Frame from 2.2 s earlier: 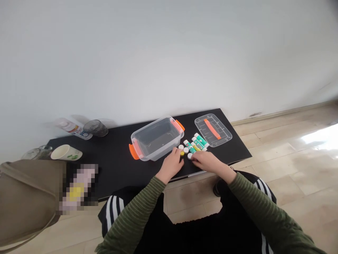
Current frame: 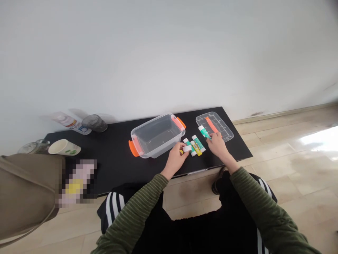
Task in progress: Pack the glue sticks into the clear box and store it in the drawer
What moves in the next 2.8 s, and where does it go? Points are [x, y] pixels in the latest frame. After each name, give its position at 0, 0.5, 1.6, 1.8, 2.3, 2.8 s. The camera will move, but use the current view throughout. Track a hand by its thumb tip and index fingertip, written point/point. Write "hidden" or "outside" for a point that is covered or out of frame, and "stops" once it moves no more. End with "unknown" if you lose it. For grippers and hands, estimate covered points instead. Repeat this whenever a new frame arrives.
green and white glue stick: [204, 133] [191, 147] [191, 152] [192, 151] [204, 139] [204, 138]
white glue stick cap: [186, 149] [181, 144] [184, 149] [185, 147] [199, 135] [202, 135]
left hand: [189, 152]/[186, 148] [179, 145]/[178, 146] [186, 150]/[184, 147] [188, 150]/[185, 145] [179, 155]/[181, 149] [182, 154]/[183, 152]
right hand: [208, 139]/[209, 137] [197, 153]/[194, 146] [195, 158]/[191, 152] [196, 157]/[194, 151] [206, 143]/[208, 141] [202, 144]/[201, 144]

